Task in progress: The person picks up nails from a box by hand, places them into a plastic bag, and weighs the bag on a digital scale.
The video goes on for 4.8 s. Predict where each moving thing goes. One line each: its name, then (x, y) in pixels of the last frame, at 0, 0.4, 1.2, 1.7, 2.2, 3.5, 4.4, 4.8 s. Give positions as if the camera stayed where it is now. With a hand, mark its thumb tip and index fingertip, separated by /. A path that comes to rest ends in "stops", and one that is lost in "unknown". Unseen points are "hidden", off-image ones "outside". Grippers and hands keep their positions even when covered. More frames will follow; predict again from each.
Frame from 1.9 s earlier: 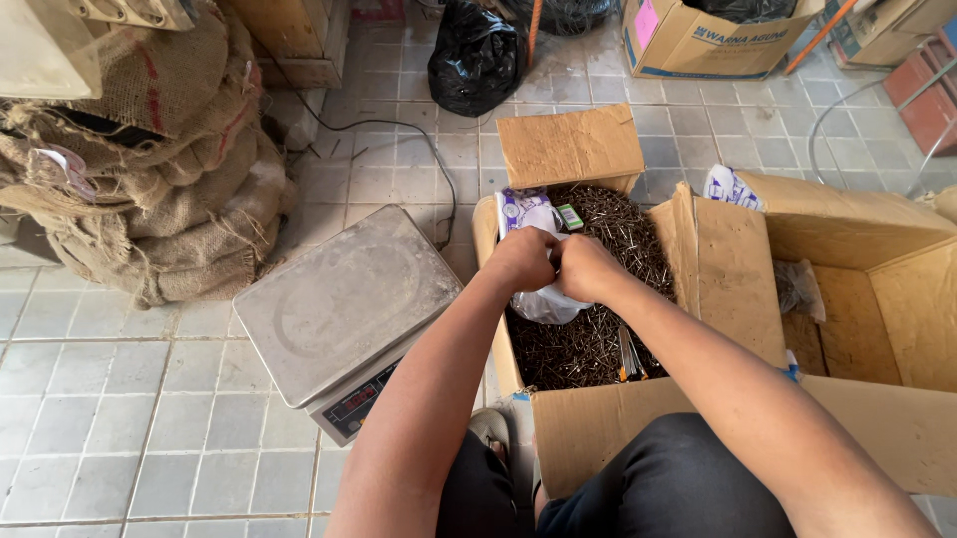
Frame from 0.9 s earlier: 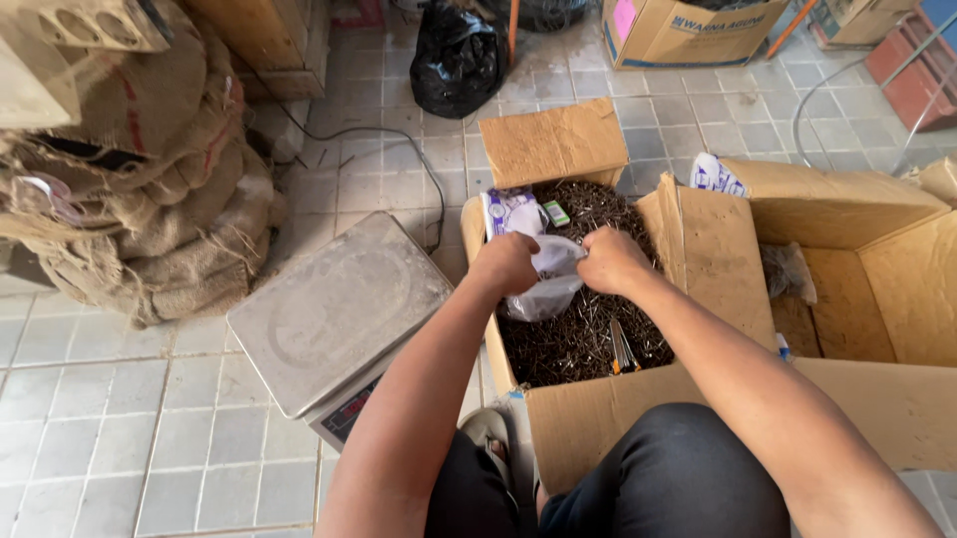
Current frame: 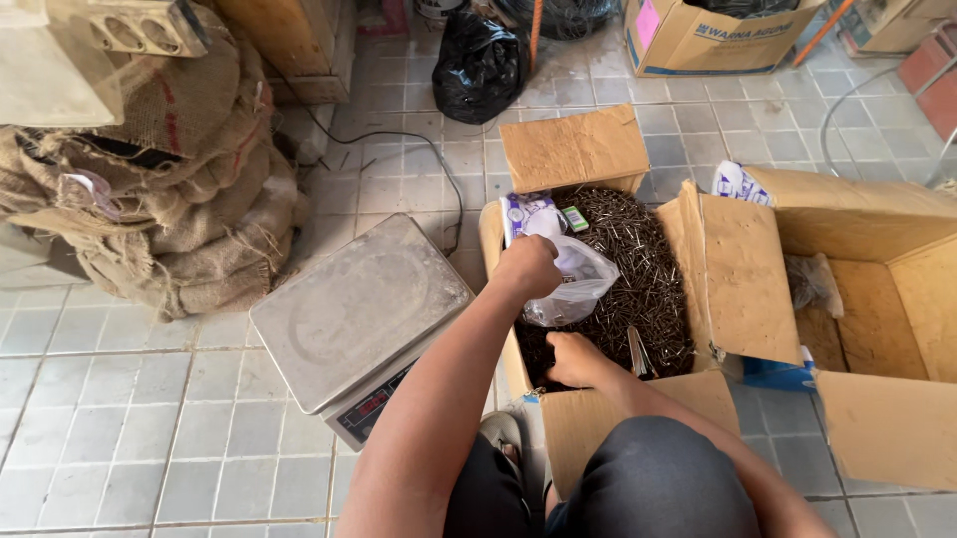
clear plastic bag of nails: (570, 285) (570, 285) (572, 284) (570, 284) (574, 284) (561, 299) (568, 285) (565, 265)
handful of nails: hidden hidden (566, 354) (551, 357) (580, 357) (568, 255) hidden hidden
left hand: (554, 272)/(558, 261) (554, 276)/(560, 259) (555, 275)/(561, 258) (547, 275)/(556, 260) (553, 274)/(560, 257) (555, 273)/(559, 250) (553, 270)/(561, 259) (536, 244)/(555, 234)
right hand: (551, 372)/(548, 350) (549, 372)/(546, 362) (566, 359)/(565, 349) (549, 366)/(555, 355) (577, 355)/(576, 341) (568, 258)/(559, 248) (613, 267)/(607, 272) (614, 249)/(611, 254)

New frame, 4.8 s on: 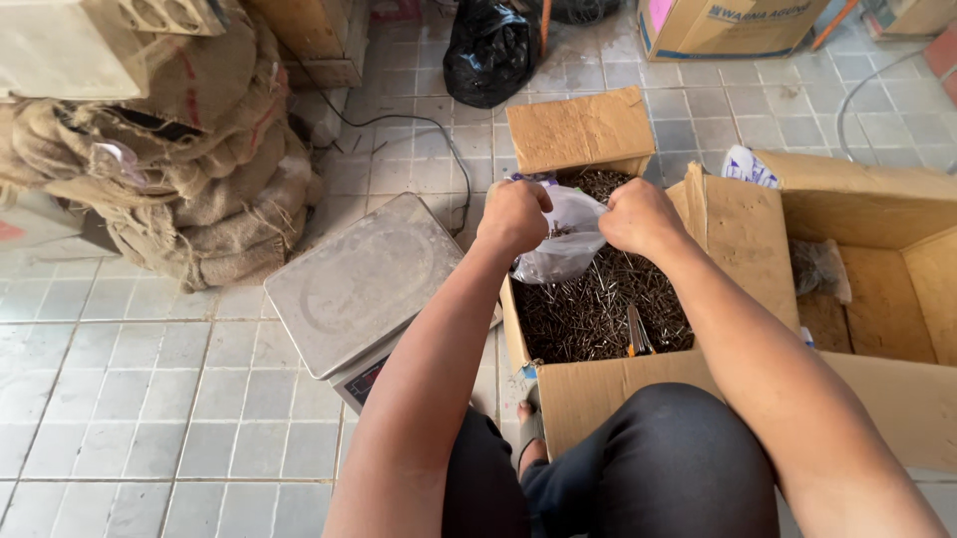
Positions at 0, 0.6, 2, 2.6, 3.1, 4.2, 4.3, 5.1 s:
clear plastic bag of nails: (561, 239) (436, 256) (334, 289) (334, 287) (326, 285) (327, 285) (326, 282) (544, 235)
left hand: (533, 219)/(552, 209) (394, 239)/(415, 228) (312, 286)/(316, 280) (316, 277)/(319, 281) (311, 266)/(316, 275) (314, 261)/(310, 267) (311, 264)/(309, 271) (508, 212)/(521, 204)
right hand: (608, 222)/(605, 228) (481, 214)/(480, 219) (355, 257)/(363, 267) (345, 268)/(365, 264) (319, 258)/(350, 252) (310, 252)/(344, 245) (323, 253)/(342, 251) (582, 197)/(578, 197)

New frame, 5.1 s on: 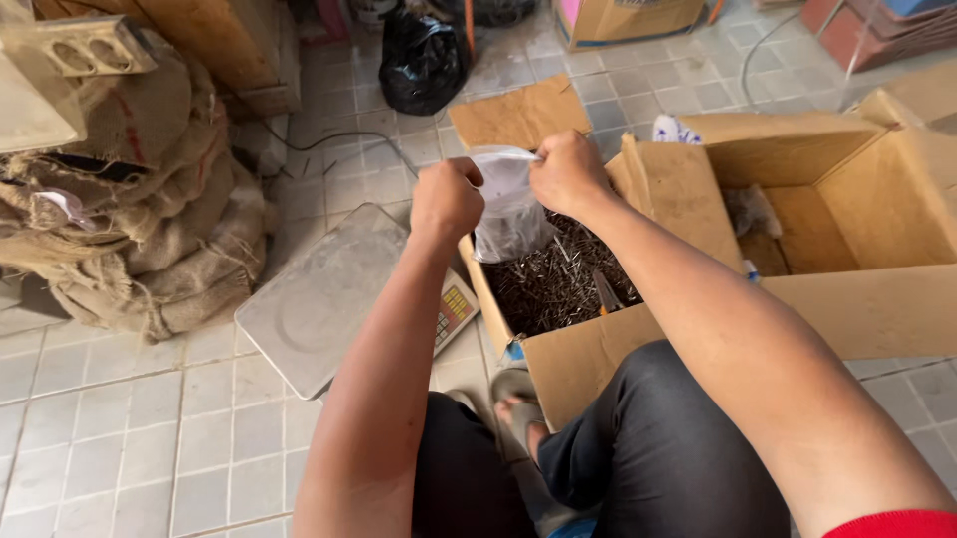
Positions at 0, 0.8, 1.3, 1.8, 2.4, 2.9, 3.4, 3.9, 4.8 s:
clear plastic bag of nails: (507, 209) (555, 216) (554, 249) (555, 252) (555, 253) (558, 256) (557, 256) (556, 253) (551, 263)
handful of nails: hidden hidden hidden hidden hidden (594, 244) (597, 211) (580, 196) (556, 226)
left hand: (469, 193)/(480, 184) (522, 197)/(533, 193) (527, 242)/(538, 236) (529, 247)/(538, 235) (524, 245)/(540, 239) (530, 246)/(542, 237) (540, 245)/(543, 228) (546, 249)/(542, 235) (540, 247)/(539, 224)
right hand: (535, 168)/(532, 169) (593, 192)/(589, 194) (587, 231)/(593, 249) (580, 246)/(575, 230) (574, 279)/(578, 259) (586, 253)/(586, 241) (597, 218)/(593, 205) (578, 204)/(576, 185) (559, 226)/(555, 209)

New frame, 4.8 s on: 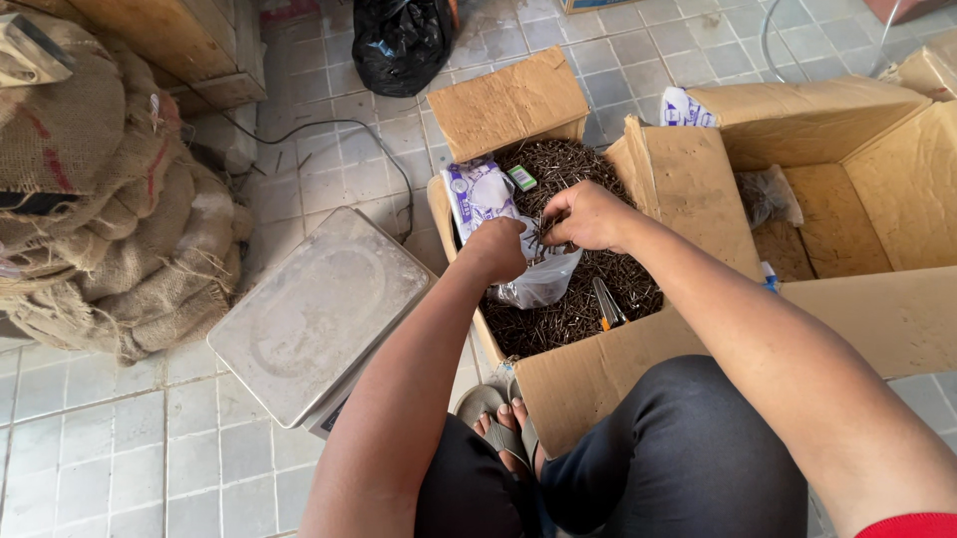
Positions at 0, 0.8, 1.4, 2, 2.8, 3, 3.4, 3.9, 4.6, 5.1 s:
clear plastic bag of nails: (537, 273) (530, 279) (536, 269) (528, 293) (528, 287) (536, 285) (531, 285) (530, 280) (520, 289) (526, 283)
handful of nails: hidden hidden hidden hidden hidden hidden (580, 255) (589, 237) (530, 255) (533, 249)
left hand: (524, 257)/(523, 229) (510, 256)/(521, 232) (513, 262)/(534, 244) (506, 274)/(511, 272) (504, 267)/(523, 251) (512, 268)/(529, 253) (510, 261)/(528, 255) (505, 252)/(523, 241) stops
right hand: (542, 239)/(538, 219) (530, 245)/(519, 238) (573, 241)/(571, 232) (556, 305)/(564, 263) (557, 287)/(564, 279) (562, 276)/(572, 274) (583, 257)/(574, 246) (596, 249)/(584, 225) (531, 267)/(516, 252) (536, 251)/(527, 242)

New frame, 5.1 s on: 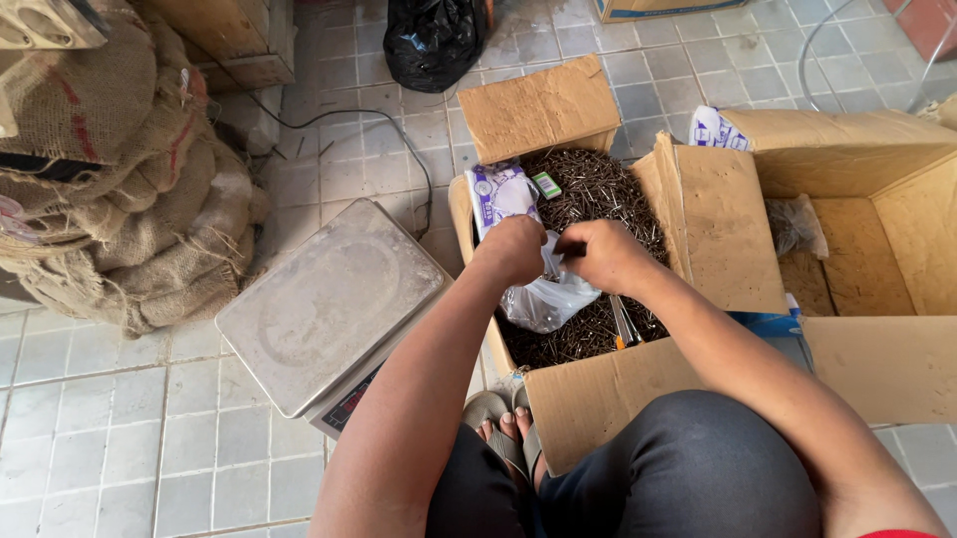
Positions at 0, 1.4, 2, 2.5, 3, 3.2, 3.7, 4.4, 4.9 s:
clear plastic bag of nails: (547, 294) (566, 265) (566, 238) (558, 240) (402, 263) (347, 284) (301, 311) (303, 317) (306, 317)
left hand: (532, 258)/(544, 249) (541, 251)/(559, 243) (535, 208)/(555, 206) (519, 205)/(541, 204) (356, 242)/(373, 234) (292, 268)/(306, 256) (249, 306)/(264, 295) (253, 316)/(268, 303) (268, 324)/(280, 309)
right hand: (563, 264)/(554, 254) (612, 243)/(610, 247) (619, 211)/(627, 210) (603, 206)/(626, 201) (439, 216)/(460, 207) (367, 247)/(387, 240) (313, 264)/(342, 252) (319, 270)/(342, 265) (327, 274)/(344, 270)

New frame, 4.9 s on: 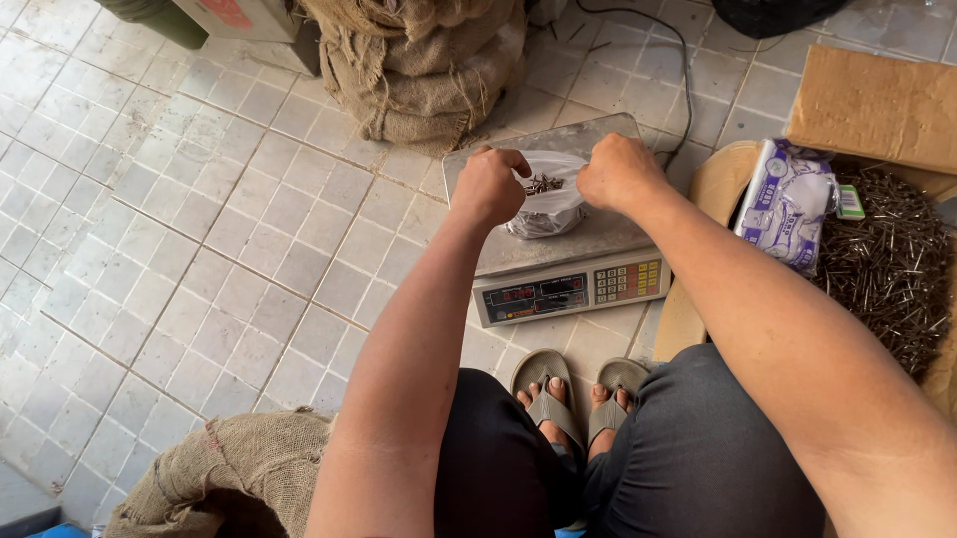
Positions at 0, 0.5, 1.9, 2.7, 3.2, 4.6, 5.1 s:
left hand: (510, 185)/(526, 178) (516, 177)/(532, 177) (525, 167)/(529, 162) (530, 176)/(535, 163) (530, 169)/(531, 160) (525, 163)/(495, 135) (523, 152)/(490, 126)
right hand: (596, 168)/(603, 173) (587, 165)/(591, 168) (557, 161)/(568, 142) (556, 152)/(567, 129) (555, 150)/(575, 123) (570, 148)/(589, 128) (585, 170)/(579, 175)

